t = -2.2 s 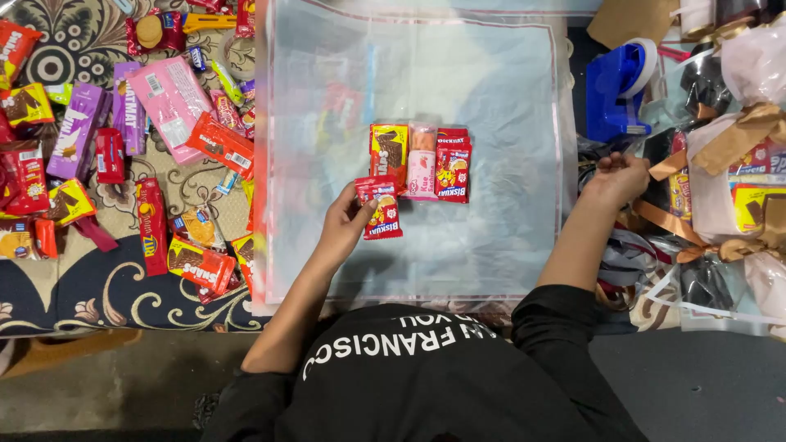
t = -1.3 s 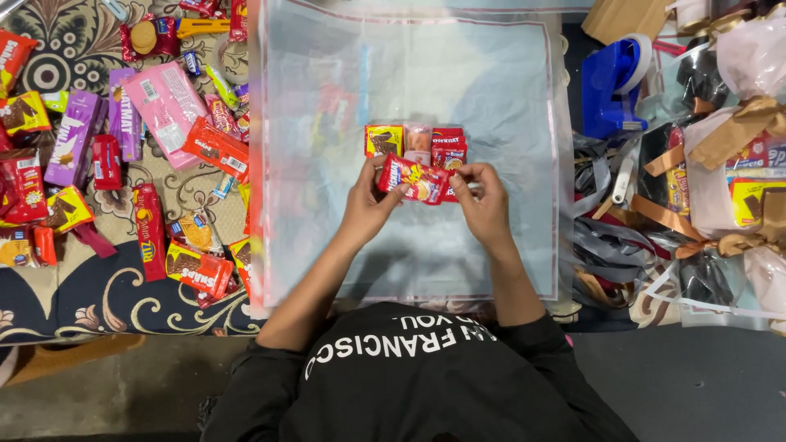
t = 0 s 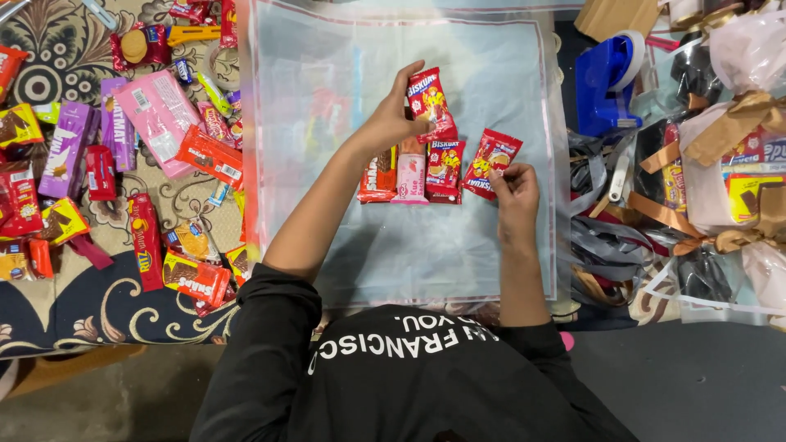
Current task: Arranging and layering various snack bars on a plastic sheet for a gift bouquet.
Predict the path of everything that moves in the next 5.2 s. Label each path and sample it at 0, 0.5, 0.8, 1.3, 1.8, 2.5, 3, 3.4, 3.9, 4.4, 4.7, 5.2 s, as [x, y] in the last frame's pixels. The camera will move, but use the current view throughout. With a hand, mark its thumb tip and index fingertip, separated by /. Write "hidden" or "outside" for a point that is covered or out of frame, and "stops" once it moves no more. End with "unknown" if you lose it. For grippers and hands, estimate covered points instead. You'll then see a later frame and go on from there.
red Biskuat biscuit packet: [431, 106] [441, 118] [442, 131] [442, 131] [444, 136] [444, 139] [443, 137] [444, 136] [444, 136] [444, 136] [447, 133] [458, 134]
red Biskuat biscuit packet: [491, 163] [476, 167] [473, 164] [464, 164] [446, 175] [442, 175] stops
left hand: [434, 125]/[424, 69] [437, 137]/[447, 81] [439, 155]/[449, 100] [441, 155]/[446, 105] [433, 131]/[448, 115] [444, 137]/[447, 121] [449, 141]/[446, 105] [415, 171]/[405, 127] [431, 188]/[430, 154] [433, 215]/[438, 176] [434, 208]/[440, 175] [440, 211]/[441, 165]
right hand: [495, 171]/[508, 173] [482, 173]/[489, 174] [479, 171]/[485, 170] [472, 171]/[482, 163] [451, 182]/[463, 172] [439, 179]/[453, 169] [440, 179]/[462, 161] [444, 176]/[460, 162] [443, 176]/[459, 163] [464, 131]/[473, 124] [450, 122]/[461, 118] [471, 134]/[481, 124]

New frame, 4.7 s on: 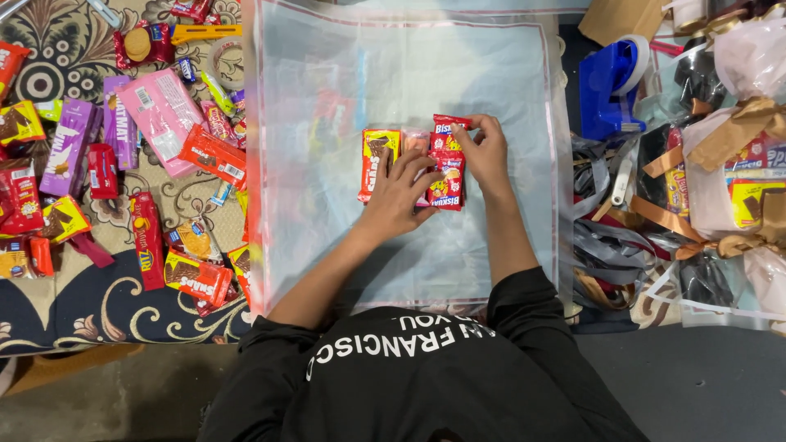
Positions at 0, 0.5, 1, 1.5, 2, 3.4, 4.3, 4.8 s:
red Biskuat biscuit packet: [451, 136] [462, 137] [472, 159] [475, 172] [423, 187] stops
red Biskuat biscuit packet: [447, 182] [445, 183] [453, 248] stops
red Biskuat biscuit packet: [447, 168] [447, 168] [447, 168] [447, 168] [447, 168] [447, 168] [442, 155] [454, 146]
pink wafer packet: [416, 145] [416, 145] [416, 145] [415, 168] [333, 144] stops
left hand: [437, 210]/[444, 178] [443, 213]/[445, 168] [446, 272]/[463, 239] [417, 200]/[411, 170] [341, 166]/[320, 152] [387, 190]/[384, 168] [393, 189]/[387, 167] [414, 201]/[405, 188]
right hand: [454, 125]/[465, 121] [475, 137]/[485, 128] [487, 160]/[507, 140] [492, 176]/[505, 157] [439, 198]/[453, 169] [445, 192]/[455, 166] [468, 165]/[470, 157] [458, 145]/[472, 124]

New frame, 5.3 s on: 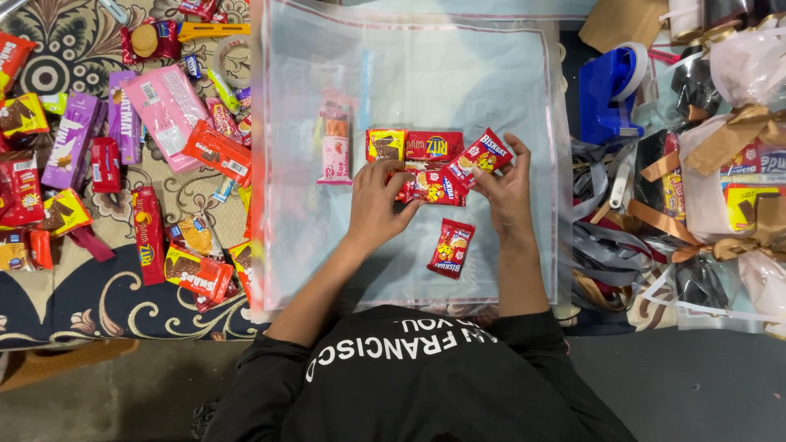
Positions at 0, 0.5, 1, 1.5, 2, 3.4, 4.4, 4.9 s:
red Biskuat biscuit packet: [480, 157] [458, 174] [434, 185] stops
left hand: [419, 202]/[412, 180] [421, 212]/[409, 173] [417, 206]/[415, 184] [431, 210]/[433, 165] [434, 203]/[440, 166] [386, 185]/[383, 164] [406, 211]/[391, 153] [428, 207]/[440, 167]
right hand: [476, 168]/[509, 139] [472, 174]/[483, 166] [447, 195]/[468, 180] [466, 189]/[471, 183] [466, 191]/[469, 184] [428, 199]/[430, 189] [428, 220]/[444, 165] [423, 134]/[419, 126]

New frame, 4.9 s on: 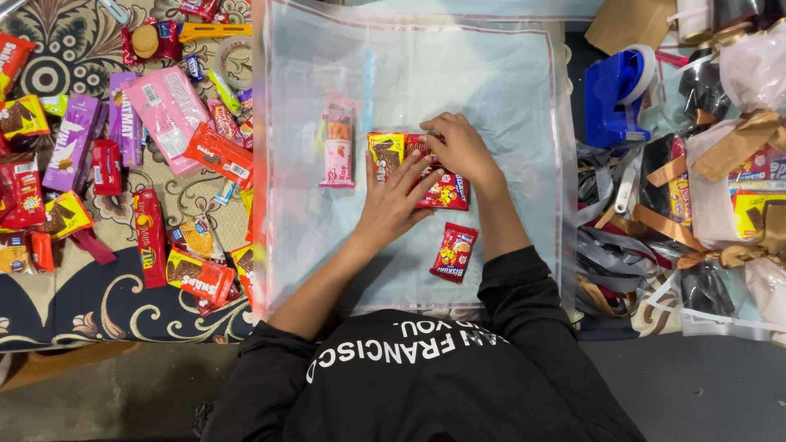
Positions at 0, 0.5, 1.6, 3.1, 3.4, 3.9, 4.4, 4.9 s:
left hand: [431, 211]/[444, 171] [433, 208]/[439, 167] [389, 193]/[392, 162] [373, 192]/[375, 165] [394, 209]/[398, 178] [394, 213]/[399, 182] [240, 175]/[196, 168] [217, 162]/[172, 154]
right hand: [426, 136]/[422, 128] [421, 144]/[417, 135] [437, 209]/[433, 191] [478, 187]/[475, 178] [467, 203]/[470, 192] [486, 185]/[495, 173] [490, 181]/[491, 177] [487, 182]/[486, 179]

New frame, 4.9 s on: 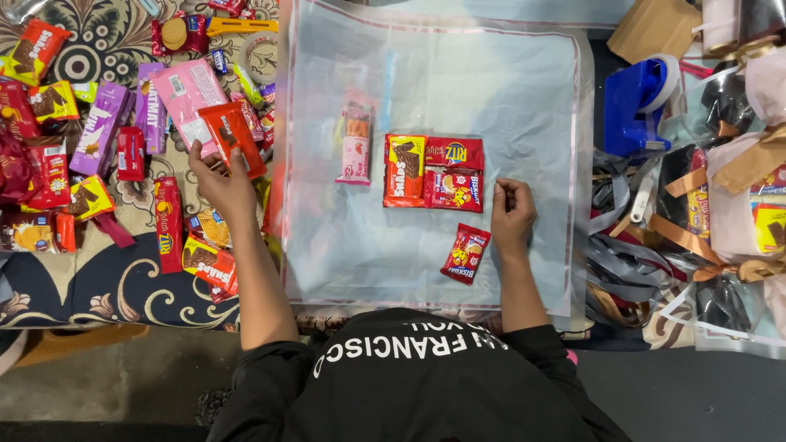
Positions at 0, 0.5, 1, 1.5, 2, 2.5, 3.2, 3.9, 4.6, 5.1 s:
orange and yellow Snaps packet: [232, 139] [376, 181] [412, 195] [387, 167] [405, 168] stops
left hand: [236, 153]/[194, 143] [358, 185]/[359, 179] [374, 190]/[371, 164] [375, 168]/[363, 145] [398, 167]/[383, 138] [396, 167]/[387, 142] [407, 171]/[409, 154] [423, 183]/[425, 170] [397, 168]/[387, 138] [408, 169]/[390, 139]
right hand: [502, 184]/[500, 182] [482, 188]/[477, 183] [424, 219]/[436, 191] [482, 198]/[487, 189] [450, 203]/[452, 193] [448, 204]/[447, 196] [479, 192]/[474, 186] [450, 198]/[450, 190] [452, 178]/[450, 166] [423, 170]/[427, 143]

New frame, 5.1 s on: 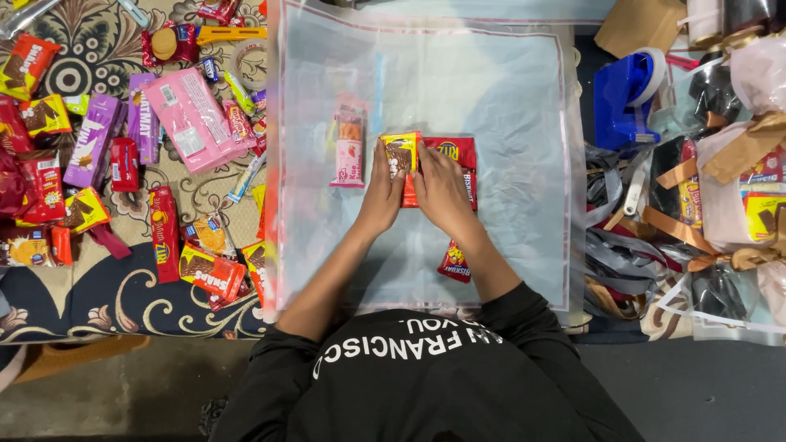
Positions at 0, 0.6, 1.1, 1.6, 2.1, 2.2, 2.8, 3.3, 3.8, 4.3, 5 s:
red Biskuat biscuit packet: [457, 258] [457, 258] [457, 258] [459, 254] [448, 260] [447, 260] [425, 272] [392, 259] stops
pink wafer packet: [349, 144] [349, 144] [351, 143] [340, 171] [212, 186] [225, 188] [220, 202] stops
left hand: [401, 170]/[381, 141] [385, 171]/[375, 141] [359, 175]/[328, 141] [335, 196]/[328, 169] [234, 205]/[198, 189] [243, 208]/[216, 190] [322, 217]/[317, 185] [353, 229]/[354, 197] [320, 218]/[336, 206] [296, 202]/[296, 179] [303, 182]/[302, 175]
right hand: [415, 171]/[419, 144] [454, 172]/[456, 153] [476, 204]/[480, 203] [459, 238]/[475, 225] [445, 254]/[459, 234] [443, 254]/[456, 236] [426, 262]/[435, 244] [396, 276]/[389, 238] [390, 271]/[390, 230] stops

